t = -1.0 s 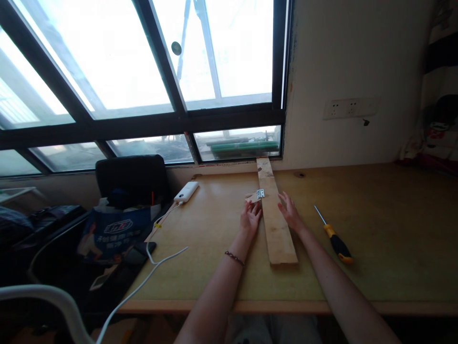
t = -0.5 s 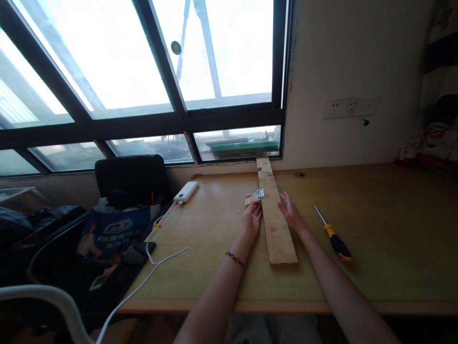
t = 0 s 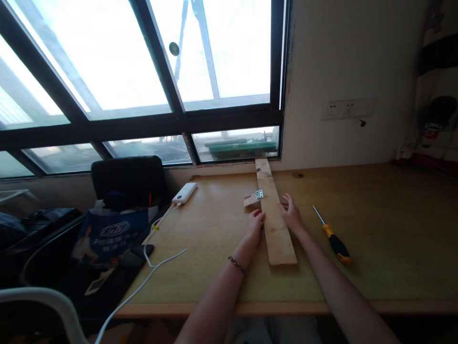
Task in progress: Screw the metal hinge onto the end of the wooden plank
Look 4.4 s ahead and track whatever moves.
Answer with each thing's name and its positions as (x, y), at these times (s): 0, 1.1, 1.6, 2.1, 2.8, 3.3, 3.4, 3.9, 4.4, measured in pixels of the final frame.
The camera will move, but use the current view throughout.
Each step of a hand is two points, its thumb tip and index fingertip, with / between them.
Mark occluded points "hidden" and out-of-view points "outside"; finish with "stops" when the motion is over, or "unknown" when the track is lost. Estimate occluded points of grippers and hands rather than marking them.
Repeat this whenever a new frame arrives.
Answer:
wooden plank with metal hinge and small block: (272, 205) (272, 206) (275, 201) (326, 200) (355, 166) (343, 161) (347, 161) (349, 164) (352, 165)
left hand: (267, 214)/(265, 210) (266, 222)/(267, 210) (272, 218)/(271, 206) (331, 222)/(324, 202) (366, 201)/(358, 191) unknown
right hand: (279, 204)/(285, 194) (283, 217)/(282, 221) (291, 215)/(288, 217) (340, 215)/(338, 215) (360, 188)/(360, 190) (353, 182)/(353, 184) (353, 182)/(354, 184) (360, 183)/(358, 186) (328, 228)/(336, 220)

